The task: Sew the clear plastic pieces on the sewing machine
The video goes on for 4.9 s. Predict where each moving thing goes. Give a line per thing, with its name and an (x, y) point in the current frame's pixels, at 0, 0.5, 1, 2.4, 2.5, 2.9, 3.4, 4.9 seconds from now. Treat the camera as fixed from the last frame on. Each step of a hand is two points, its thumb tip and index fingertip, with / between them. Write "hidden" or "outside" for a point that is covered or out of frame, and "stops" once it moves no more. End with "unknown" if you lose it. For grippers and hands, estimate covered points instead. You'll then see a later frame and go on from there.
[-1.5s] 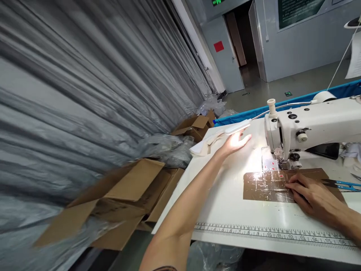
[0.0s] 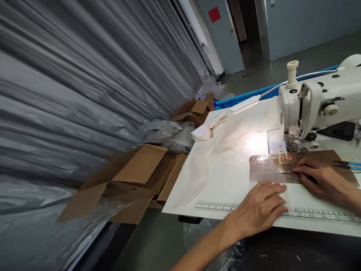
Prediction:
clear plastic piece: (274, 178) (276, 171) (287, 184) (285, 167) (285, 167) (279, 164) (280, 163) (288, 165)
left hand: (289, 210)/(287, 204) (261, 163)/(263, 164) (290, 170)/(285, 162) (289, 159)/(290, 163) (289, 161)/(290, 163) (281, 149)/(275, 150) (280, 156)/(282, 152) (286, 169)/(287, 171)
right hand: (301, 173)/(291, 172) (302, 171)/(291, 170) (298, 185)/(278, 172) (291, 167)/(289, 164) (292, 165)/(292, 168) (289, 167)/(291, 175) (292, 160)/(283, 159) (296, 162)/(284, 155)

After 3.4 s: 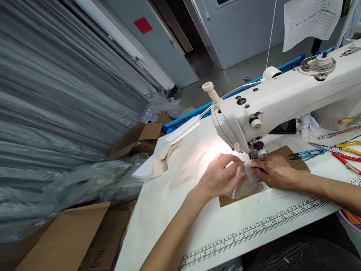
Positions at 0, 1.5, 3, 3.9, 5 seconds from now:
clear plastic piece: (246, 176) (253, 176) (249, 182) (249, 178) (247, 168)
left hand: (242, 171)/(243, 165) (251, 183)/(253, 184) (254, 194)/(249, 179) (251, 187)/(248, 175) (247, 168)/(249, 157)
right hand: (256, 169)/(249, 169) (260, 169)/(249, 166) (267, 179)/(253, 182) (267, 178)/(253, 182) (259, 170)/(250, 173)

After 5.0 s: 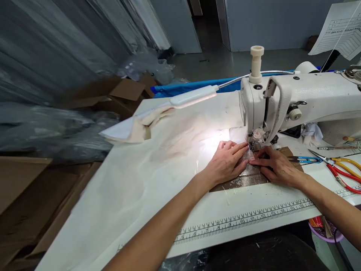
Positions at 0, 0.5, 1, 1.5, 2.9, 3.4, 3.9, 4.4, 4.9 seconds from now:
clear plastic piece: (247, 160) (246, 156) (247, 157) (249, 158) (245, 151) (243, 147) (239, 141) stops
left hand: (247, 160)/(251, 149) (247, 160)/(250, 149) (246, 166)/(249, 167) (248, 170)/(250, 171) (246, 172)/(251, 164) (249, 168)/(251, 158) (250, 166)/(250, 154) (243, 149)/(242, 140) (246, 129)/(248, 130)
right hand: (259, 165)/(248, 165) (259, 164)/(249, 165) (262, 164)/(250, 166) (261, 164)/(250, 163) (258, 161)/(248, 156) (259, 161)/(248, 157) (265, 142)/(267, 152) (283, 162)/(275, 154) (285, 165)/(276, 160)

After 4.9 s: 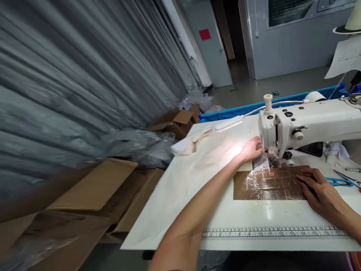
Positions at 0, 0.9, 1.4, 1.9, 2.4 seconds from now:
clear plastic piece: hidden hidden (218, 157) (226, 163) (258, 190)
left hand: (265, 145)/(267, 146) (201, 148)/(206, 144) (214, 152)/(216, 151) (220, 158)/(222, 164) (247, 174)/(251, 175)

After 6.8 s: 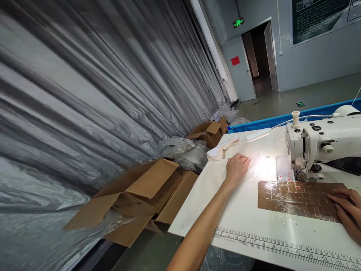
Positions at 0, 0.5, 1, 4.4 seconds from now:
clear plastic piece: (248, 163) (288, 198) (290, 197) (289, 194)
left hand: (247, 159)/(249, 163) (303, 222)/(299, 221) (276, 184)/(276, 187) (283, 158)/(285, 156)

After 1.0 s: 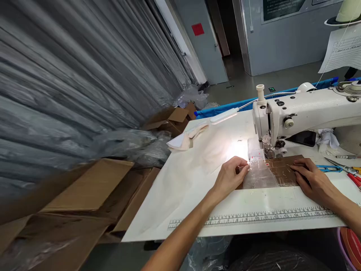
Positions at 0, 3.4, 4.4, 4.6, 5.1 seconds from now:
left hand: (247, 166)/(247, 169) (253, 140)/(255, 138) (264, 176)/(267, 164) (267, 177)/(265, 162) (264, 170)/(266, 168)
right hand: (297, 172)/(288, 167) (272, 161)/(269, 167) (269, 161)/(268, 164) (269, 167)/(269, 166) (271, 168)/(267, 167)

